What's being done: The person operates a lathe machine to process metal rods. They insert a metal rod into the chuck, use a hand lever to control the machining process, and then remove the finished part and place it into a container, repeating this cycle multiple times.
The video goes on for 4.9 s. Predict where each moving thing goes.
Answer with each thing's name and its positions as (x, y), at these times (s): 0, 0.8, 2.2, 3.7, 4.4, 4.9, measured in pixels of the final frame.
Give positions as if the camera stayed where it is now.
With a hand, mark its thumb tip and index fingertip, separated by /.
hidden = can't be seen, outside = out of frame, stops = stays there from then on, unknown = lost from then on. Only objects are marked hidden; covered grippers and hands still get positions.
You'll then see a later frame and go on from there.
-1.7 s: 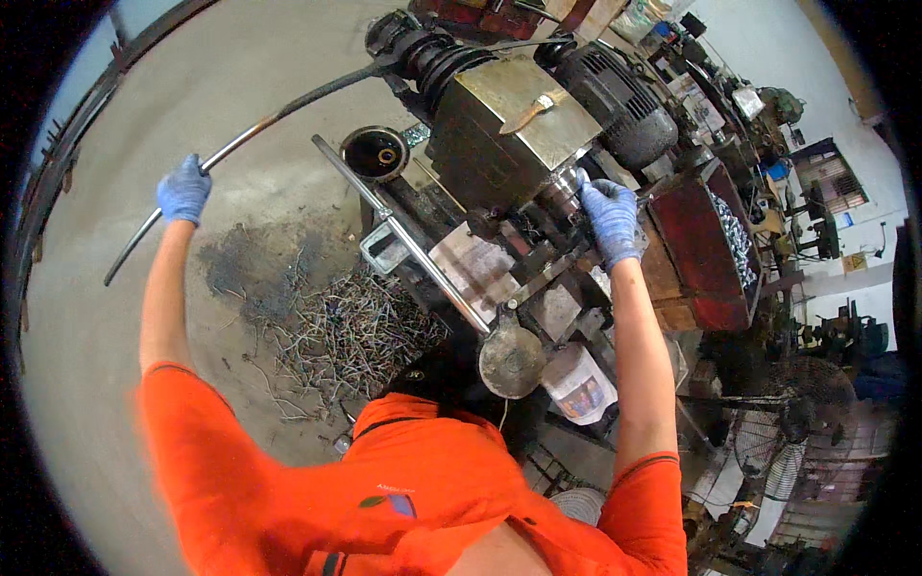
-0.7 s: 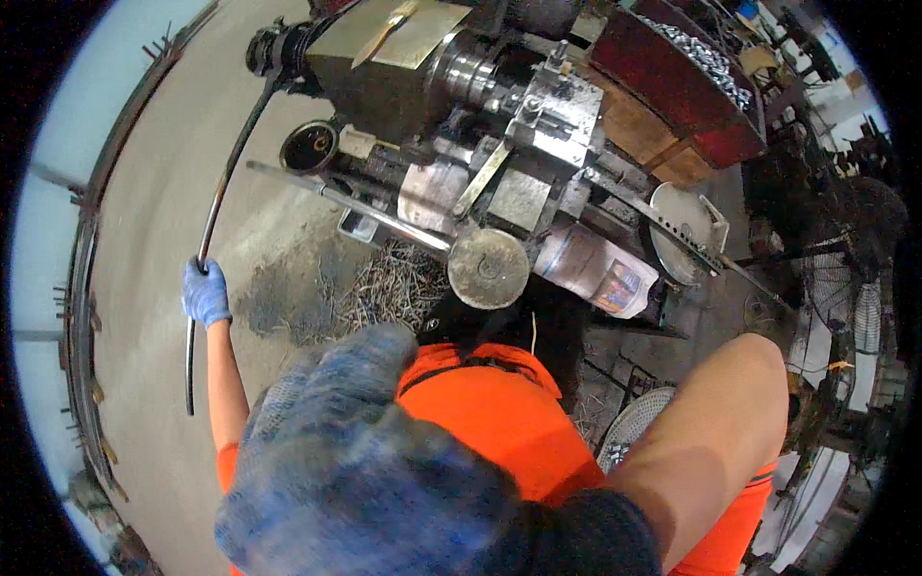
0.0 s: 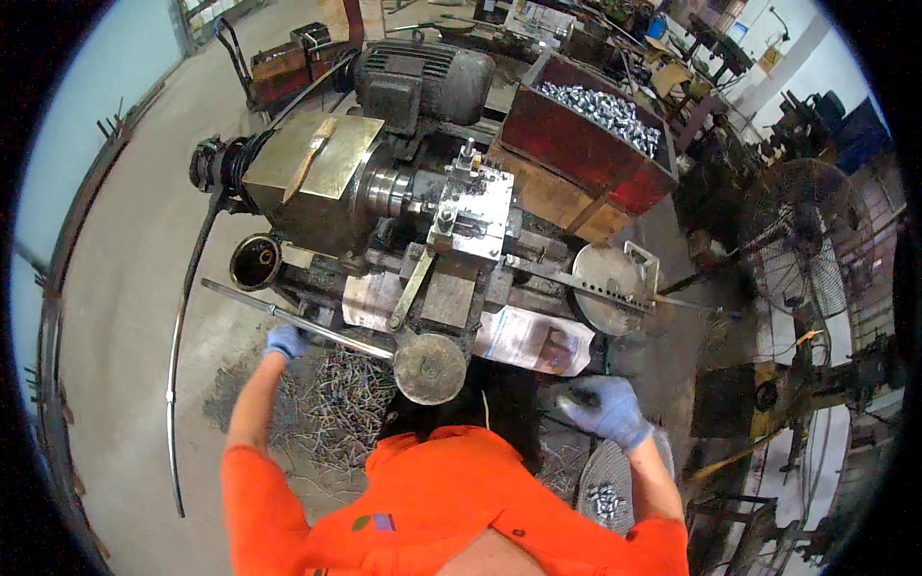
steel carriage feed lever with large disc: (699, 307) (681, 304) (679, 362) (679, 366) (662, 397) (659, 400)
wooden-handled brush: (310, 157) (310, 157) (414, 245) (308, 163) (315, 170) (315, 170)
left hand: (305, 336)/(297, 327) (221, 307)/(217, 295) (407, 245)/(401, 238) (292, 196)/(283, 175) (247, 285)/(257, 306) (249, 284)/(258, 303)
right hand: (564, 403)/(572, 387) (669, 316)/(686, 297) (664, 356)/(679, 356) (678, 371)/(686, 376) (677, 460)/(684, 465) (676, 461)/(682, 472)

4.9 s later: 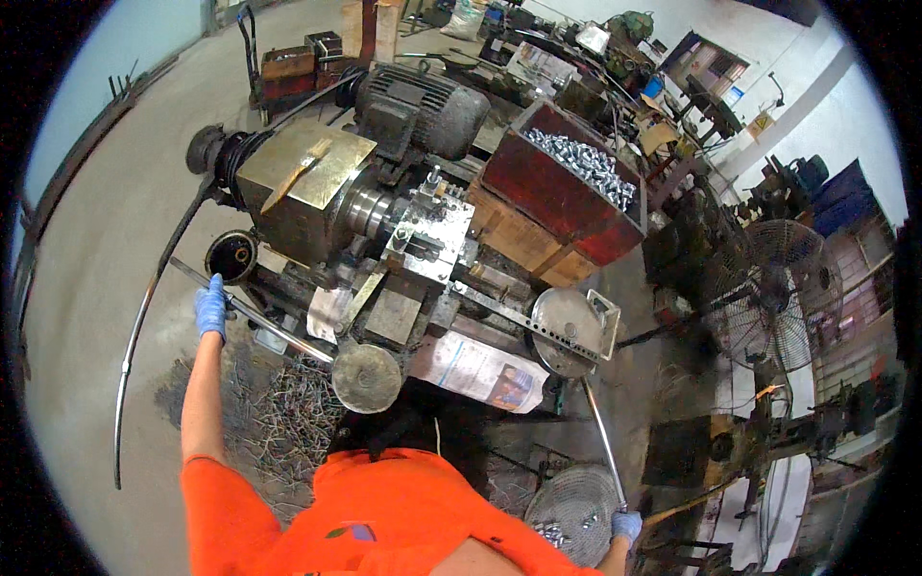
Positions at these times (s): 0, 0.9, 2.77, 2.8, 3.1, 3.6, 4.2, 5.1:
steel carriage feed lever with large disc: (605, 446) (600, 449) (592, 452) (593, 452) (591, 453) (591, 454) (589, 456) (625, 424)
left hand: (217, 272)/(222, 292) (247, 260)/(241, 255) (241, 260)/(234, 258) (241, 260)/(234, 258) (238, 260)/(232, 259) (239, 259)/(234, 257) (239, 259)/(234, 258) (236, 266)/(229, 267)
right hand: (621, 508)/(627, 519) (616, 514)/(619, 522) (604, 519)/(611, 523) (604, 519)/(611, 523) (603, 521)/(610, 525) (600, 524)/(607, 530) (598, 526)/(605, 533) (629, 429)/(633, 434)

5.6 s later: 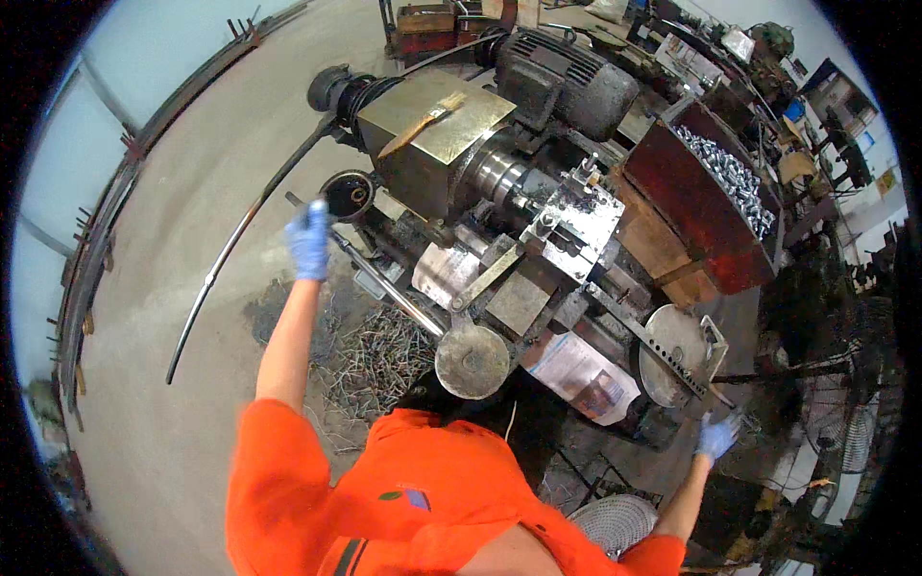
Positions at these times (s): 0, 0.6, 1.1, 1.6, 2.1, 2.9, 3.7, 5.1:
long curved steel clamping lever: (238, 232) (238, 232) (238, 232) (238, 232) (283, 222) (294, 192) (317, 147) (317, 147)
small cylindrical metal workpiece: (533, 203) (533, 203) (533, 203) (522, 195) (513, 188) hidden hidden hidden
left hand: (320, 203)/(325, 208) (384, 273)/(378, 274) (375, 288)/(365, 283) (221, 213)/(218, 218) (278, 264)/(265, 259) (284, 227)/(275, 227) (288, 218)/(287, 224) (447, 325)/(465, 290)
right hand: (713, 412)/(740, 408) (636, 467)/(640, 474) (681, 410)/(686, 415) (498, 205)/(525, 204) (489, 203)/(516, 200) (684, 230)/(700, 229) (626, 545)/(621, 556) (452, 382)/(469, 368)

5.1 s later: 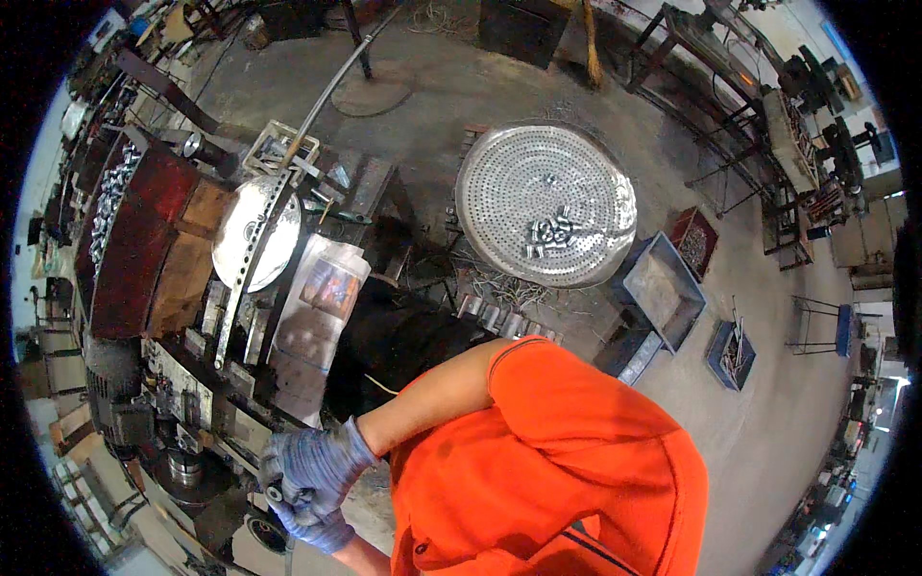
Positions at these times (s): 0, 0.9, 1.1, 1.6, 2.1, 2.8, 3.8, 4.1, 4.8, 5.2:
long curved steel clamping lever: (243, 568) (243, 568) outside outside outside outside outside stops
wooden-handled brush: (181, 528) (181, 528) (181, 528) (181, 528) (181, 528) (181, 528) (177, 517) (192, 462) (181, 511) (179, 509)
small cylindrical metal workpiece: (275, 492) (289, 500) (221, 480) (189, 431) (189, 442) (185, 432) (182, 443) stops
left hand: (292, 494)/(266, 478) (297, 521)/(292, 510) outside outside outside outside (197, 519)/(188, 525) (202, 479)/(198, 474) (187, 524)/(183, 521) (210, 557)/(200, 559)
right hand: (312, 513)/(302, 494) (325, 511)/(309, 487) (237, 497)/(225, 477) (209, 455)/(201, 426) (208, 464)/(195, 436) (203, 465)/(193, 430) (323, 311)/(325, 300) (335, 282)/(338, 271) (327, 288)/(330, 279) (331, 270)/(335, 257)

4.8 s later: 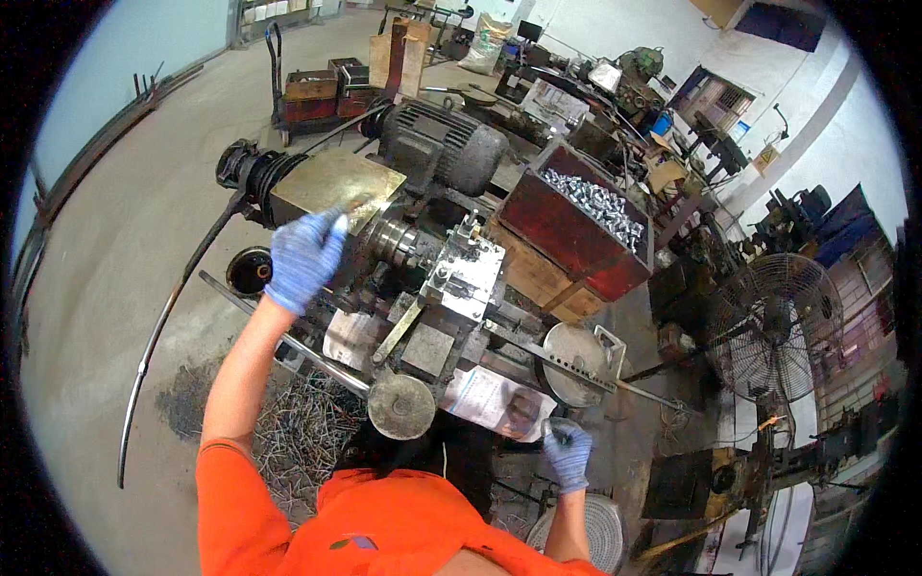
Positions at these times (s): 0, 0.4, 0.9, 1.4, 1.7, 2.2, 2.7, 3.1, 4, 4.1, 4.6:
steel carriage feed lever with large disc: (653, 396) (653, 396) (653, 396) (653, 396) (648, 394) (625, 459) (610, 473) (610, 474) (606, 472) stops
wooden-handled brush: (353, 216) (340, 200) stops
left hand: (346, 222)/(341, 211) (285, 220)/(276, 194) (285, 362)/(277, 355) (255, 341)/(250, 330) (211, 303)/(208, 301) (233, 280)/(235, 292) (230, 282)/(232, 292) (234, 283)/(236, 292) (232, 285)/(237, 292) (233, 284)/(238, 292) (227, 285)/(230, 290)
right hand: (545, 427)/(549, 428) (557, 428)/(562, 429) (579, 431)/(588, 435) (631, 410)/(647, 401) (633, 403)/(652, 389) (630, 480)/(638, 486) (624, 530)/(627, 539) (621, 532)/(628, 540) (617, 533)/(624, 542) stops

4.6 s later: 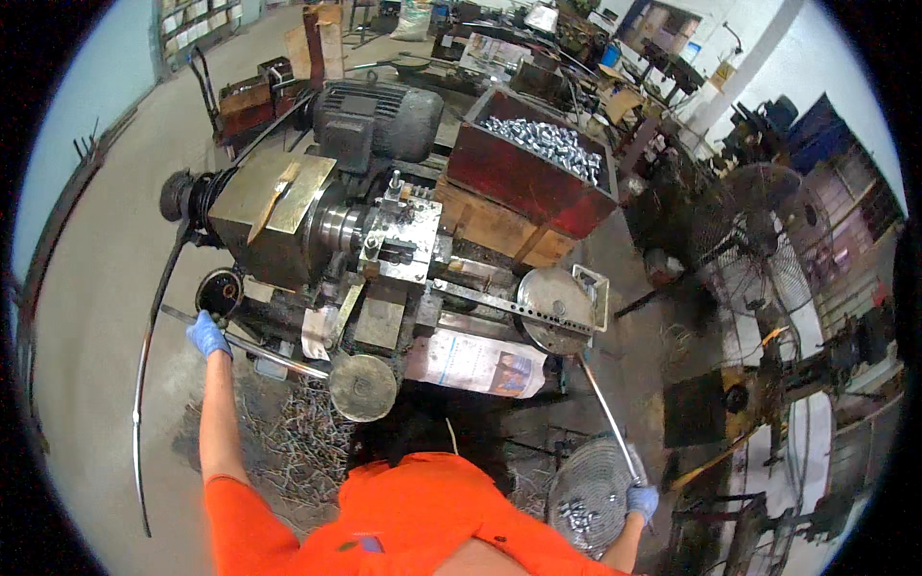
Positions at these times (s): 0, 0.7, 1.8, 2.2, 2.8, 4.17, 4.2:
steel carriage feed lever with large disc: (611, 420) (611, 430) (605, 427) (607, 425) (641, 381) (634, 337) (634, 337)
left hand: (203, 308)/(207, 313) (205, 306)/(210, 309) (203, 308)/(207, 309) (203, 307)/(209, 309) (203, 315)/(209, 319) (229, 335)/(227, 333) (220, 327)/(221, 325)
right hand: (637, 481)/(643, 491) (631, 495)/(639, 497) (623, 498)/(633, 502) (626, 497)/(633, 501) (644, 379)/(653, 384) (600, 397)/(607, 401) (600, 397)/(606, 401)

